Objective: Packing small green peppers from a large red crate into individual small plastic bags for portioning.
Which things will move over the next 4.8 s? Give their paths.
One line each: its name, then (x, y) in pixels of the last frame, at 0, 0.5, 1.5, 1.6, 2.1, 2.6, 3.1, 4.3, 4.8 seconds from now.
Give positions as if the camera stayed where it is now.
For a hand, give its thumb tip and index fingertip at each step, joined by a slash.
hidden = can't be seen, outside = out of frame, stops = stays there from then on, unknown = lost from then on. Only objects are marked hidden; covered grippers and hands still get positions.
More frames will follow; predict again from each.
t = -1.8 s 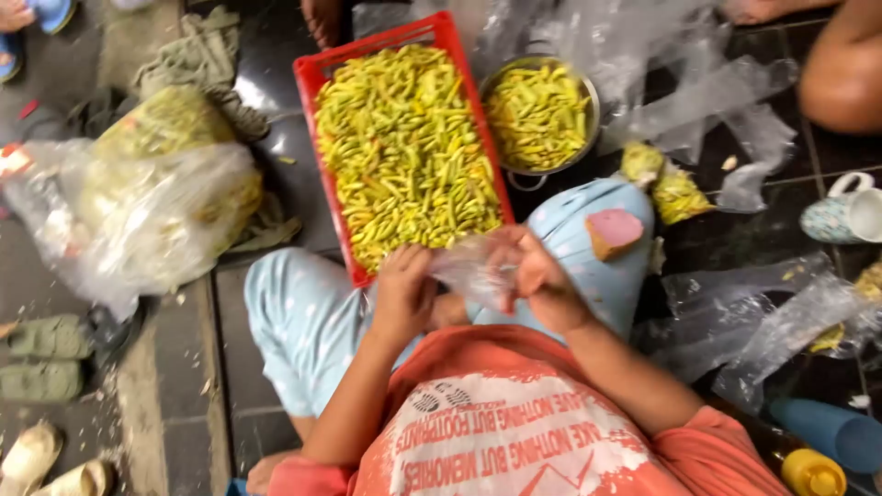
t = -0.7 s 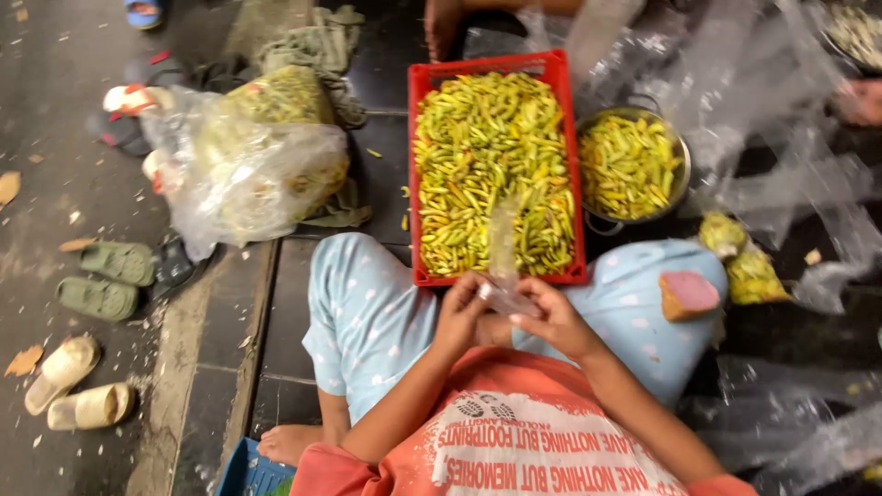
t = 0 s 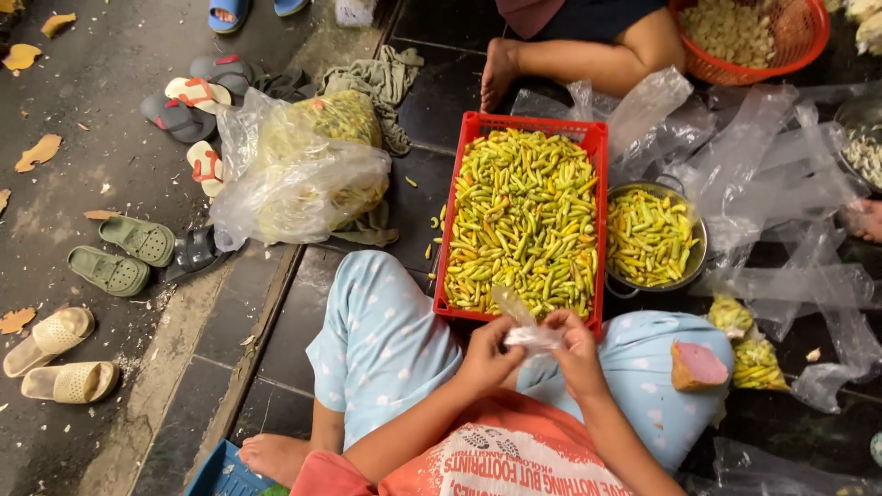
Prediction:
small clear plastic bag: (524, 324) (514, 306) (547, 327) (530, 312) (424, 275) (455, 285) (483, 280) (508, 266) (491, 256)
handful of green peppers: hidden hidden hidden hidden hidden (554, 221) (558, 232) (513, 261) hidden
left hand: (522, 349)/(520, 342) (516, 341)/(516, 316) (528, 362)/(538, 359) (524, 346)/(528, 334) (435, 303)/(436, 301) (462, 311)/(459, 310) (483, 290)/(489, 287) (512, 289)/(508, 294) (498, 279)/(495, 277)
right hand: (541, 337)/(545, 320) (528, 326)/(535, 334) (551, 319)/(537, 312) (555, 295)/(544, 290) (505, 279)/(518, 237) (541, 226)/(547, 209) (566, 208)/(558, 216) (525, 243)/(514, 230) (551, 247)/(548, 236)

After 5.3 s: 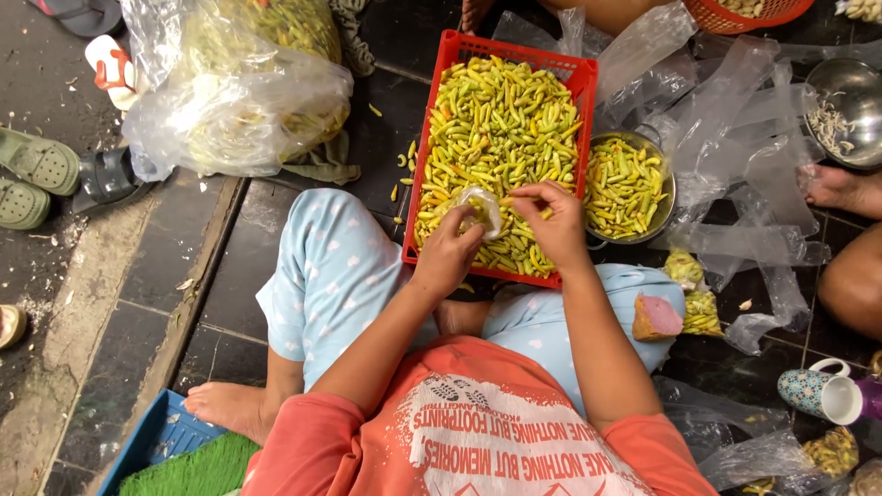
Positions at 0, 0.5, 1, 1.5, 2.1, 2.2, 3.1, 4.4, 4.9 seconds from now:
small clear plastic bag: (478, 212) (471, 211) (472, 212) (478, 206) (475, 202) (477, 203) (478, 209) (490, 183) (460, 182)
handful of green peppers: hidden hidden (501, 173) (524, 185) (487, 198) (484, 200) (493, 208) hidden hidden
left hand: (478, 234)/(479, 233) (471, 237)/(472, 231) (473, 236)/(474, 233) (480, 229)/(482, 224) (485, 235)/(487, 232) (484, 232)/(484, 232) (482, 232)/(488, 232) (488, 202)/(489, 200) (462, 209)/(462, 202)
right hand: (511, 199)/(510, 192) (472, 185)/(482, 162) (488, 175)/(496, 164) (542, 159)/(523, 158) (494, 169)/(487, 174) (494, 173)/(480, 178) (483, 209)/(485, 183) (529, 222)/(505, 171) (487, 210)/(493, 180)

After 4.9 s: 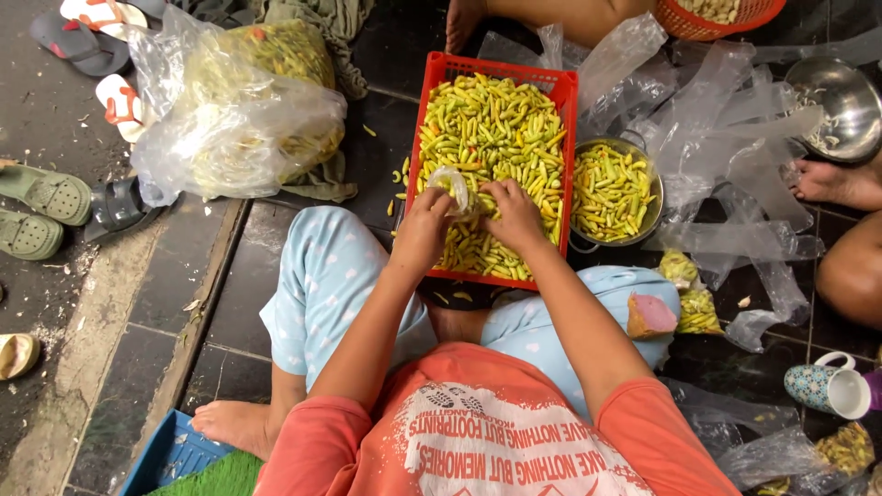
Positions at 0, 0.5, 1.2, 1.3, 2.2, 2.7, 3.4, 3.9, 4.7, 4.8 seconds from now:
small clear plastic bag: (449, 192) (466, 197) (474, 206) (472, 208) (475, 211) (484, 205) (470, 208) (471, 206) (476, 204) (481, 210)
handful of green peppers: (487, 200) (520, 195) (511, 180) (494, 186) (481, 206) hidden hidden hidden hidden hidden
handful of green peppers: hidden hidden hidden hidden hidden hidden hidden (520, 172) (516, 178) (494, 186)
left hand: (453, 217)/(452, 210) (470, 220)/(471, 218) (469, 231)/(482, 223) (470, 231)/(478, 225) (472, 230)/(471, 229) (479, 227)/(477, 229) (460, 220)/(469, 219) (462, 215)/(472, 210) (478, 223)/(482, 222) (478, 222)/(483, 225)
right hand: (478, 218)/(483, 189) (527, 170)/(515, 168) (521, 143)/(509, 150) (502, 146)/(486, 159) (496, 184)/(495, 173) (482, 224)/(487, 181) (489, 197)/(496, 176) (508, 171)/(512, 162) (519, 139)/(514, 157) (492, 150)/(492, 166)

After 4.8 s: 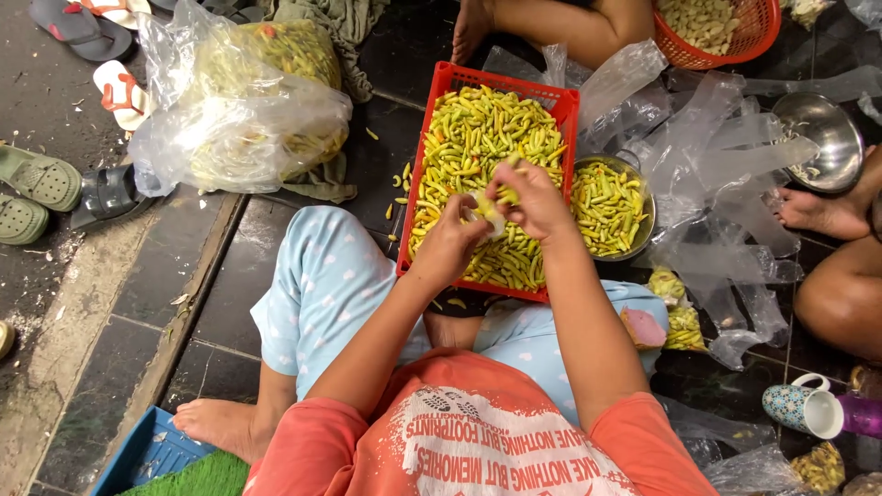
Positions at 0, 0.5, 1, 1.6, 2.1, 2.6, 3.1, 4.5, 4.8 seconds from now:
small clear plastic bag: (485, 220) (483, 218) (481, 218) (488, 204) (474, 309) (420, 357) (448, 337) (491, 333) (489, 313)
handful of green peppers: (499, 197) (487, 211) hidden hidden hidden hidden hidden hidden hidden
left hand: (481, 232)/(487, 235) (485, 233)/(490, 234) (478, 237)/(485, 238) (495, 220)/(491, 194) (455, 333)/(461, 342) (458, 340)/(448, 345) (465, 324)/(447, 334) (482, 305)/(481, 313) (493, 317)/(495, 319)
right hand: (499, 162)/(498, 177) (496, 214)/(472, 197) (493, 192)/(481, 180) (492, 210)/(504, 211) (543, 253)/(544, 254) (445, 351)/(453, 313) (456, 327)/(466, 271) (490, 304)/(492, 303) (480, 299)/(495, 294)

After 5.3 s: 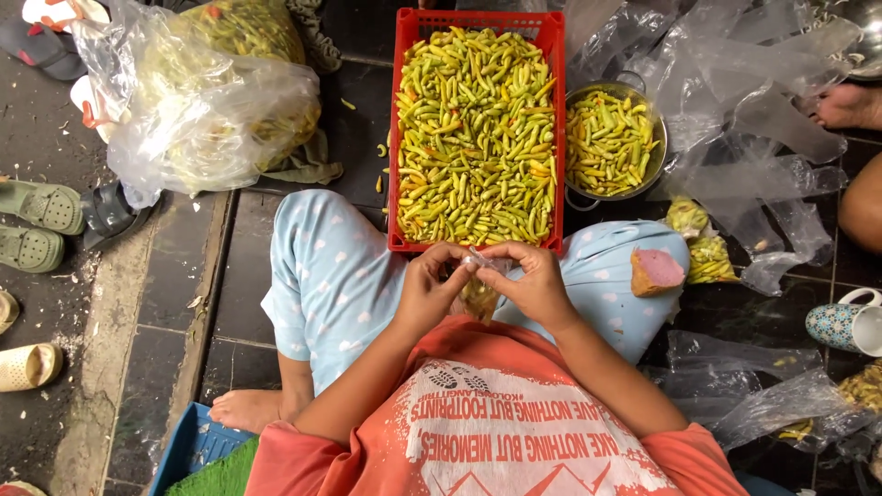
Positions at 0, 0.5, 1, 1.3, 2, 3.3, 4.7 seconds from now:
small clear plastic bag: (478, 291) (484, 267) (525, 278) (547, 278) (737, 293) (740, 265) (736, 268)
left hand: (476, 265)/(476, 261) (474, 264)/(482, 251) (525, 274)/(521, 256) (539, 275)/(543, 274) (564, 269)/(550, 248) (397, 134)/(395, 135) (412, 218)/(412, 186)
right hand: (475, 273)/(479, 255) (483, 265)/(484, 263) (516, 268)/(511, 261) (538, 269)/(537, 273) (803, 290)/(792, 292) (737, 265)/(749, 260) (741, 260)/(746, 265)

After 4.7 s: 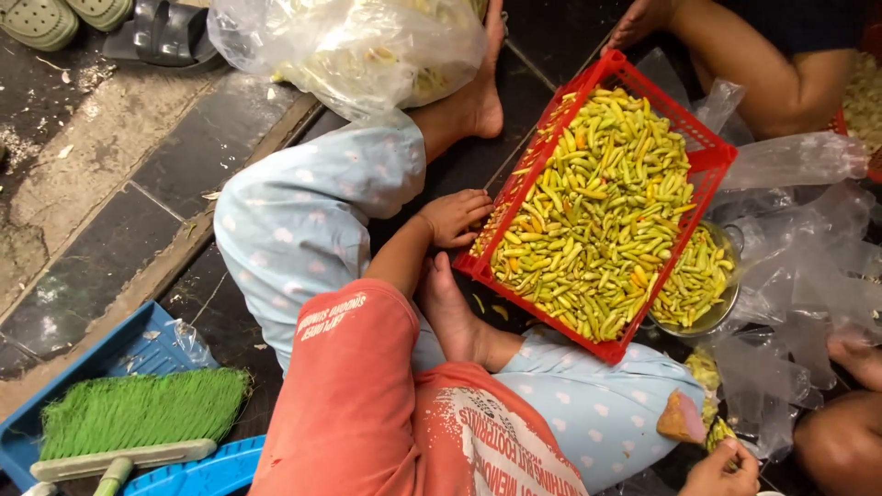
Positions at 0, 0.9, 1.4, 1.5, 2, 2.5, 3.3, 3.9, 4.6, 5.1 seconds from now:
small clear plastic bag: (721, 438) (756, 456) stops
small clear plastic bag: outside outside outside outside (708, 485) (831, 494) outside (630, 360) (648, 357) (639, 355)
left hand: (478, 236)/(495, 207) (459, 218)/(455, 213) (447, 177)/(439, 179) (453, 145)/(443, 160) (594, 222)/(594, 218) (571, 318)/(580, 309) (576, 418)/(620, 344) (538, 338)/(532, 325) (538, 336)/(533, 335) (539, 328)/(547, 314)
right hand: (735, 438)/(734, 444) outside outside (648, 489)/outside (635, 484)/(652, 495) (727, 471)/(742, 450) (592, 363)/(607, 357) (555, 330)/(558, 318) (553, 308)/(567, 305) (553, 319)/(565, 301)

